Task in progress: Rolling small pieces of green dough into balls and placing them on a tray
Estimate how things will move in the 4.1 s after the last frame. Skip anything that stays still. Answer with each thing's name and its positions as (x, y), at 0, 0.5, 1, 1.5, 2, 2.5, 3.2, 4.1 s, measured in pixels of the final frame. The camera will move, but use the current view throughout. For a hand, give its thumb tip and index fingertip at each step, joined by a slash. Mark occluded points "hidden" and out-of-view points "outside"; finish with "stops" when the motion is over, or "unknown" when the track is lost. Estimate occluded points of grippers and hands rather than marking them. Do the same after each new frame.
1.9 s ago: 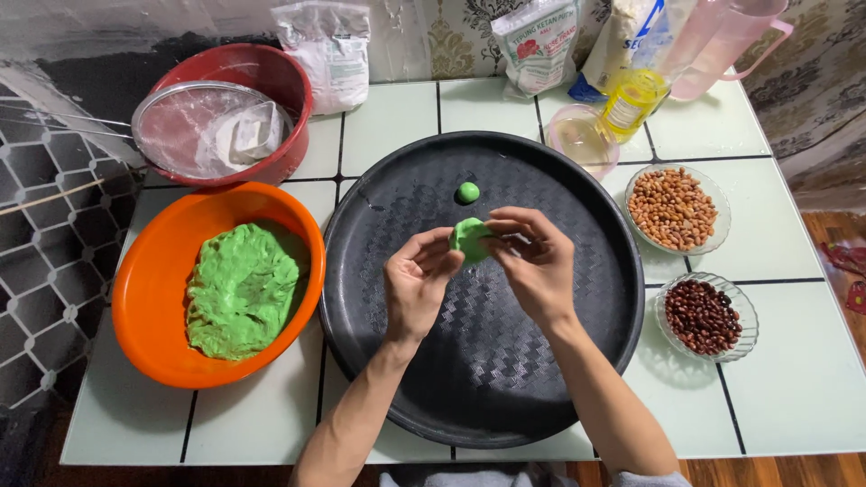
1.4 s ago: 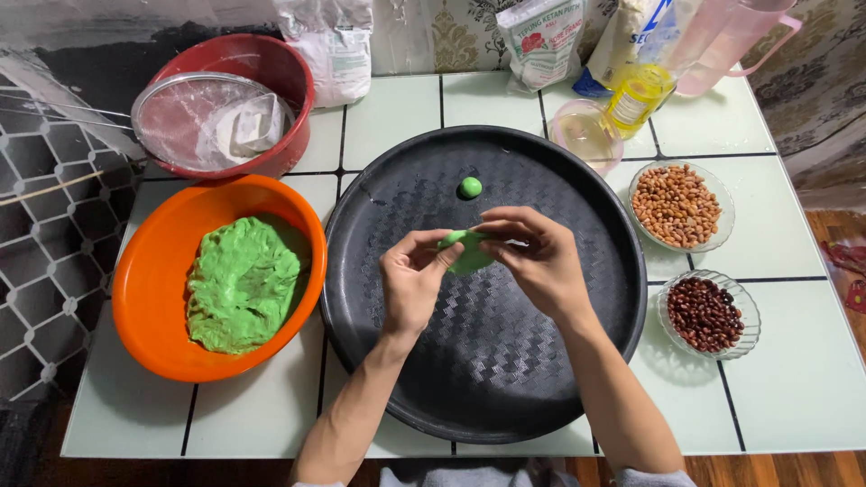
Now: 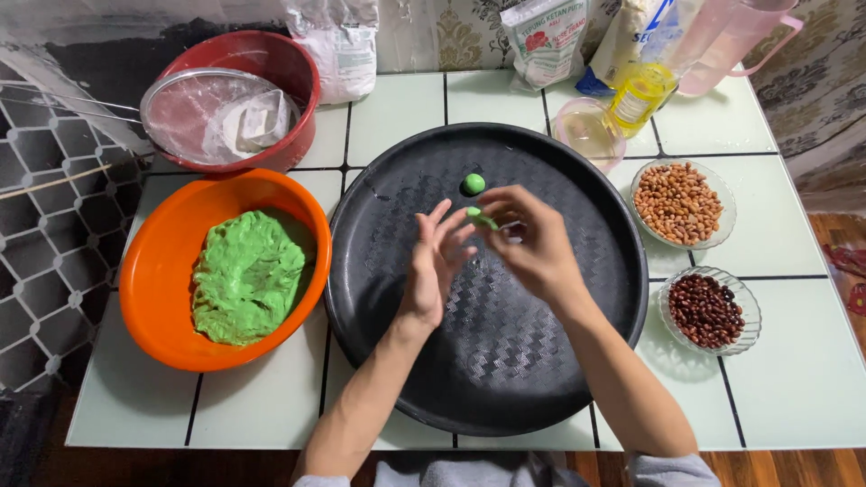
small piece of green dough: (480, 219) (441, 258) (454, 296) (455, 294) (438, 264) (431, 251) (441, 234) (448, 242)
left hand: (417, 213)/(448, 201) (373, 215)/(445, 178) (390, 215)/(471, 182) (394, 208)/(458, 171) (371, 211)/(440, 178) (356, 218)/(413, 154) (379, 207)/(446, 178) (371, 226)/(437, 180)
right hand: (483, 233)/(478, 199) (445, 285)/(432, 250) (428, 231)/(449, 172) (443, 207)/(447, 169) (449, 212)/(438, 173) (443, 263)/(445, 247) (431, 274)/(420, 263) (464, 235)/(459, 223)

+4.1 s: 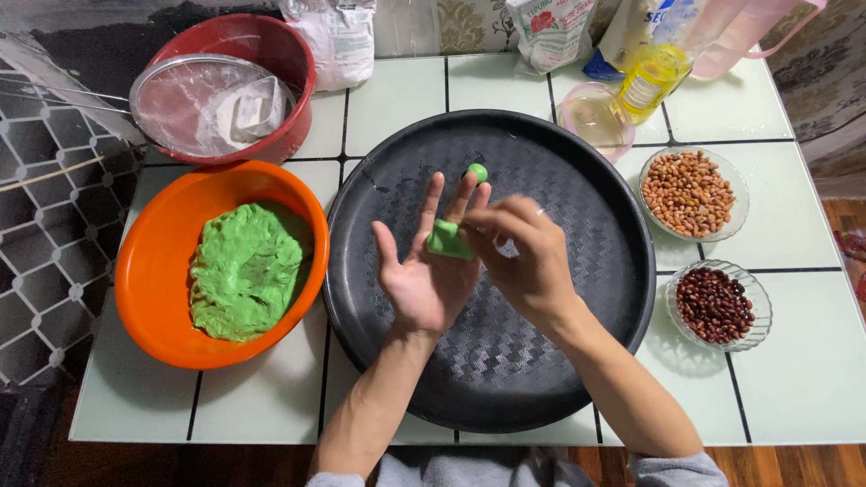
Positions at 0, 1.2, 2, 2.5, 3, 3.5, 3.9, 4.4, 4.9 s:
small piece of green dough: (449, 239) (434, 264) (439, 259) (443, 280) (456, 281) (445, 273) (448, 259) (437, 268) (434, 275)
left hand: (369, 223)/(438, 174) (384, 212)/(450, 176) (419, 214)/(440, 182) (405, 210)/(461, 188) (403, 211)/(480, 178) (387, 204)/(470, 169) (382, 206)/(446, 167) (374, 207)/(450, 171) (371, 220)/(449, 177)
right hand: (466, 232)/(461, 220) (446, 293)/(431, 283) (448, 279)/(437, 241) (458, 312)/(425, 257) (438, 202)/(455, 144) (428, 195)/(440, 150) (459, 174)/(458, 139) (416, 192)/(422, 154) (410, 196)/(426, 137)

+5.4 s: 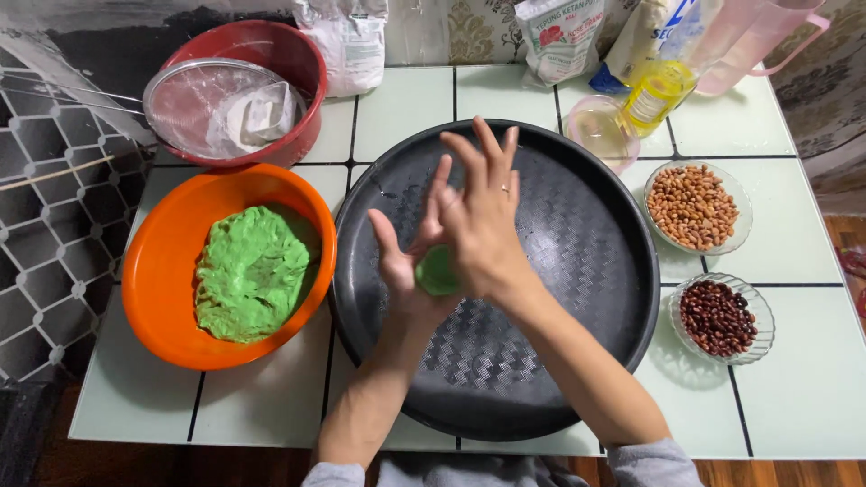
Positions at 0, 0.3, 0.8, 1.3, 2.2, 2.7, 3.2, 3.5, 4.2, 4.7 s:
small piece of green dough: (437, 271) (444, 282) (432, 257) (491, 196) (437, 269) (438, 268) (449, 276) (456, 282) (464, 269) (451, 282)
left hand: (365, 210)/(448, 158) (394, 206)/(461, 168) (367, 206)/(428, 173) (366, 212)/(436, 178) (369, 209)/(443, 173) (370, 206)/(446, 173) (386, 222)/(455, 199) (399, 212)/(484, 182) (405, 196)/(484, 173) (393, 193)/(468, 169)
right hand: (440, 193)/(446, 135) (439, 207)/(450, 154) (434, 275)/(432, 260) (529, 179)/(514, 177) (432, 306)/(421, 265) (428, 296)/(419, 258) (443, 242)/(440, 198) (485, 185)/(484, 160) (468, 177)/(450, 155) (436, 204)/(440, 158)

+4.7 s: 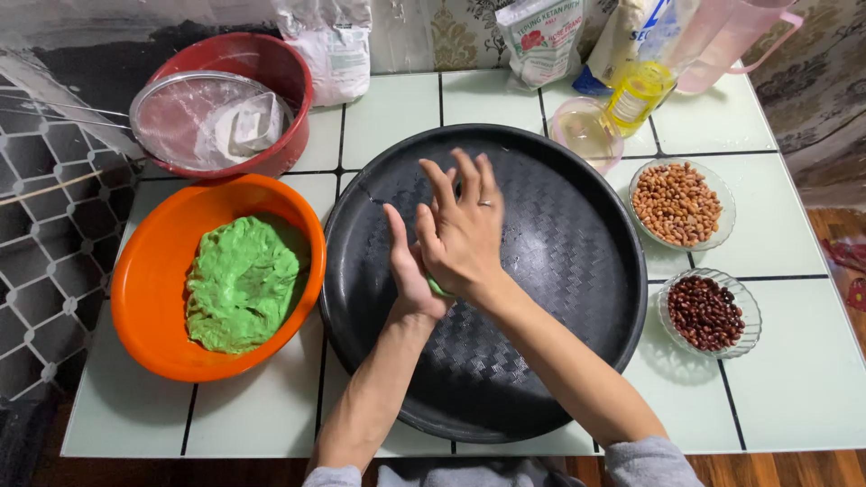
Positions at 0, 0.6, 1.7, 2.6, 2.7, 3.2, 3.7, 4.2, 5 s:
small piece of green dough: (438, 285) (431, 292) (410, 266) (413, 264) (420, 263) (428, 266) (431, 269) (421, 272) (431, 268)
left hand: (378, 200)/(451, 174) (363, 212)/(432, 179) (357, 207)/(417, 177) (361, 205)/(419, 177) (370, 205)/(426, 178) (375, 206)/(437, 178) stops
right hand: (421, 209)/(423, 163) (406, 218)/(406, 161) (698, 208)/(682, 196) (680, 197)/(678, 185) (651, 206)/(634, 185) (448, 272)/(423, 270) (447, 258)/(426, 253) (434, 267)/(409, 264) (611, 208)/(618, 190)

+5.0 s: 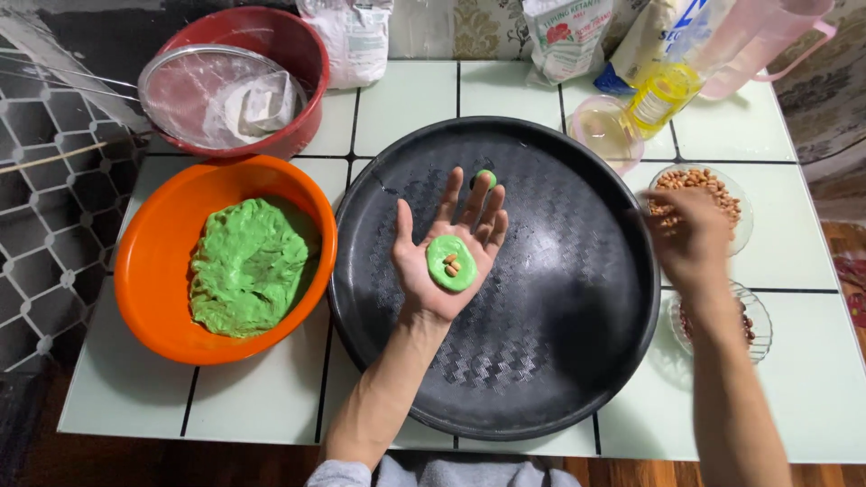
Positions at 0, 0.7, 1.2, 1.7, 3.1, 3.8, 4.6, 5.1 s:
small piece of green dough: (451, 262) (444, 260) (449, 276) (448, 274) (448, 278) (456, 279) (445, 264) (446, 268)
left hand: (399, 198)/(458, 171) (391, 204)/(456, 173) (406, 203)/(473, 182) (406, 204)/(473, 185) (399, 205)/(457, 201) (428, 191)/(490, 200) (403, 190)/(457, 191) (411, 188)/(469, 188)
right hand: (633, 211)/(641, 193) (454, 278)/(453, 264) (456, 279)/(443, 259) (456, 284)/(453, 266) (457, 302)/(441, 273) (453, 301)/(445, 256) (452, 280)/(431, 265) (452, 273)/(448, 270)

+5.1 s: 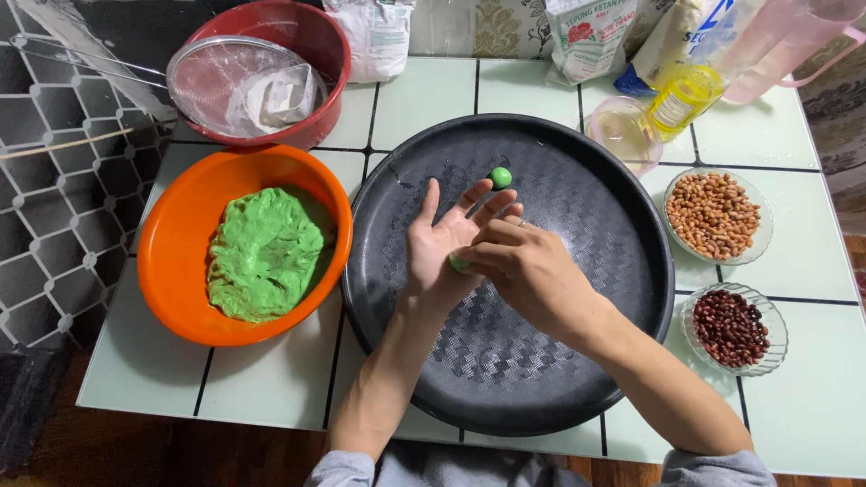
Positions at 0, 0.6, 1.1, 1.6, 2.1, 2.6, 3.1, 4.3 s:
small piece of green dough: (460, 261) (467, 260) (470, 244) (462, 247) (463, 243) (455, 244) (454, 239) (483, 237)
left hand: (429, 181)/(486, 183) (439, 183)/(497, 187) (452, 200)/(480, 176) (436, 195)/(481, 175) (442, 196)/(474, 177) (411, 195)/(476, 183) (418, 191)/(471, 177) (451, 188)/(500, 173)
right hand: (466, 266)/(463, 263) (473, 252)/(469, 257) (474, 258)/(461, 212) (471, 262)/(455, 256) (478, 251)/(469, 249) (659, 145)/(634, 129) (653, 139)/(633, 126) (503, 239)/(485, 228)

